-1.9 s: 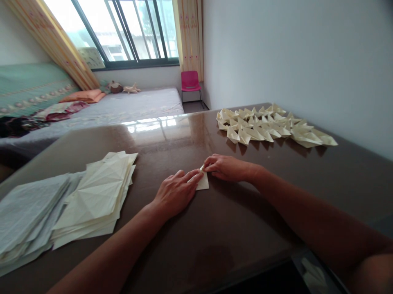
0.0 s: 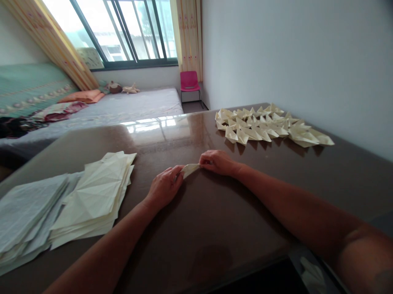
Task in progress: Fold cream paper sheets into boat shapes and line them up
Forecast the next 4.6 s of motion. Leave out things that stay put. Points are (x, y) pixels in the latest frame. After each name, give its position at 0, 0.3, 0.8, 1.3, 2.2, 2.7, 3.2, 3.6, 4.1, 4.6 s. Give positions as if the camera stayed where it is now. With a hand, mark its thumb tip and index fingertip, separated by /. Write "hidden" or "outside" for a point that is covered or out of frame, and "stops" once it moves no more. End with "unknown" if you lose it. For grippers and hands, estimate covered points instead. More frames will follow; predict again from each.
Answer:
folded cream paper sheet: (190, 170) (191, 170) (192, 163) (192, 164) (191, 163) (188, 163) (189, 165) (191, 171) (187, 175) (193, 180)
left hand: (184, 174)/(186, 170) (183, 174)/(182, 176) (174, 163)/(179, 169) (176, 166)/(180, 175) (180, 169)/(177, 169) (179, 167)/(176, 170) (179, 168)/(175, 174) (184, 173)/(177, 178) (190, 180)/(185, 175) (188, 179)/(187, 174)
right hand: (202, 166)/(202, 166) (203, 165)/(203, 165) (208, 166)/(208, 167) (208, 167)/(210, 168) (207, 167)/(208, 169) (202, 166)/(211, 170) (202, 168)/(215, 171) (198, 185)/(187, 156) (191, 185)/(183, 164) (192, 176)/(183, 171)

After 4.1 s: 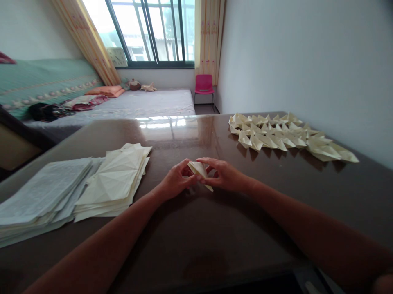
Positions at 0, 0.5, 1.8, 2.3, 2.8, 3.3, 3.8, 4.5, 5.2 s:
folded cream paper sheet: (200, 172) (204, 178) (204, 180) (205, 181) (204, 181) (205, 184) (207, 188) (209, 180) (211, 181)
left hand: (203, 177)/(197, 172) (199, 177)/(198, 171) (192, 184)/(197, 185) (201, 179)/(205, 172) (199, 177)/(195, 171) (200, 182)/(196, 176) (203, 185)/(195, 180) (204, 175)/(201, 179) (202, 184)/(203, 183)
right hand: (203, 183)/(196, 161) (203, 174)/(195, 168) (217, 180)/(207, 179) (217, 181)/(206, 179) (211, 178)/(209, 177) (205, 180)/(203, 173) (204, 182)/(201, 175) (205, 165)/(206, 170) (221, 181)/(216, 178)

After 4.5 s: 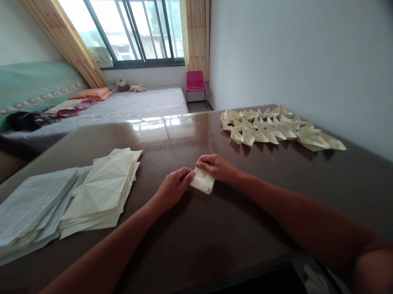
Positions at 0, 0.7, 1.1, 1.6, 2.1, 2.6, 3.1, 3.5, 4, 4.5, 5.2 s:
folded cream paper sheet: (202, 180) (204, 181) (206, 180) (206, 181) (205, 181) (206, 181) (206, 181) (206, 182) (207, 181) (204, 186) (195, 165)
left hand: (196, 177)/(194, 180) (196, 186)/(197, 184) (201, 189)/(203, 189) (197, 183)/(199, 183) (196, 185)/(198, 186) (195, 177)/(196, 174) (198, 180)/(200, 179) (198, 185)/(207, 175) (201, 187)/(204, 180) (200, 186)/(198, 182) (192, 173)/(187, 172)
right hand: (197, 165)/(199, 171) (214, 180)/(210, 178) (217, 190)/(210, 183) (212, 177)/(210, 179) (213, 181)/(211, 180) (209, 174)/(209, 171) (206, 173)/(207, 173) (212, 176)/(204, 178) (217, 179)/(219, 180) (207, 182)/(208, 176) (198, 172)/(201, 162)

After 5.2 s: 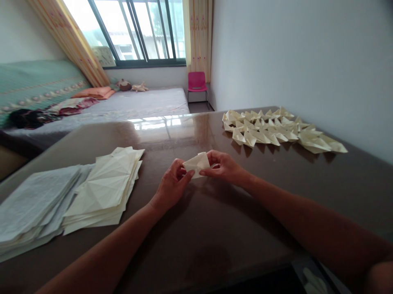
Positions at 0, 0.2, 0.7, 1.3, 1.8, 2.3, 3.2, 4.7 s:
folded cream paper sheet: (197, 164) (196, 170) (201, 177) (202, 173) (203, 174) (200, 174) (201, 174) (196, 177)
left hand: (194, 173)/(189, 172) (193, 174)/(190, 170) (196, 183)/(199, 184) (195, 172)/(197, 170) (196, 173)/(199, 166) (196, 177)/(203, 170) (192, 181)/(199, 175) (189, 179)/(192, 176)
right hand: (200, 172)/(203, 162) (203, 171)/(204, 170) (210, 181)/(209, 179) (215, 174)/(210, 172) (216, 178)/(212, 175) (212, 183)/(201, 177) (205, 177)/(203, 170) (204, 177)/(198, 174)

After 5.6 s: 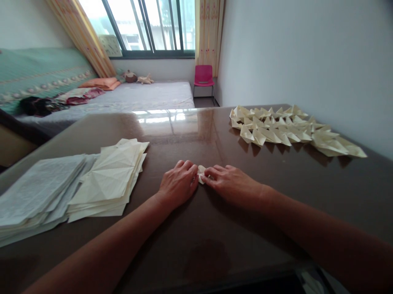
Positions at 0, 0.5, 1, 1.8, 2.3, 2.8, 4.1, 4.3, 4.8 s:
folded cream paper sheet: (201, 175) (204, 176) (203, 181) (205, 175) (204, 177) (203, 177) (201, 173) (199, 165) (201, 170)
left hand: (198, 176)/(195, 178) (199, 175)/(199, 173) (205, 180)/(201, 179) (201, 174)/(203, 170) (198, 179)/(201, 173) (197, 177)/(200, 176) (192, 168)/(194, 168) (184, 158)/(187, 159) (196, 166)/(195, 166)
right hand: (211, 187)/(200, 180) (212, 173)/(205, 171) (207, 180)/(205, 173) (207, 173)/(208, 172) (209, 176)/(207, 174) (211, 177)/(211, 177) (214, 172)/(213, 172) (211, 167)/(213, 165) (212, 167)/(212, 167)

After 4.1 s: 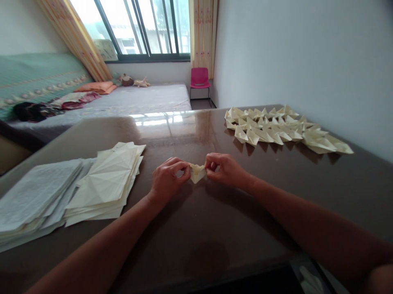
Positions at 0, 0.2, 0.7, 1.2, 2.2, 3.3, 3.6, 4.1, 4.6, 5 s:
folded cream paper sheet: (196, 173) (195, 166) (197, 170) (200, 169) (196, 165) (196, 166) (195, 163) (194, 167) (193, 169) (200, 179)
left hand: (188, 169)/(190, 169) (180, 160)/(183, 160) (192, 167)/(192, 167) (195, 176)/(196, 164) (184, 163)/(184, 164) (186, 165)/(186, 166) (195, 169)/(191, 163) (197, 168)/(197, 166) (201, 171)/(200, 159) (200, 174)/(203, 160)
right hand: (209, 172)/(209, 172) (206, 168)/(208, 166) (207, 168)/(207, 168) (207, 169)/(204, 159) (205, 159)/(207, 157) (200, 173)/(198, 168) (199, 167)/(203, 167) (198, 173)/(199, 171) (197, 178)/(202, 175) (200, 176)/(196, 169)

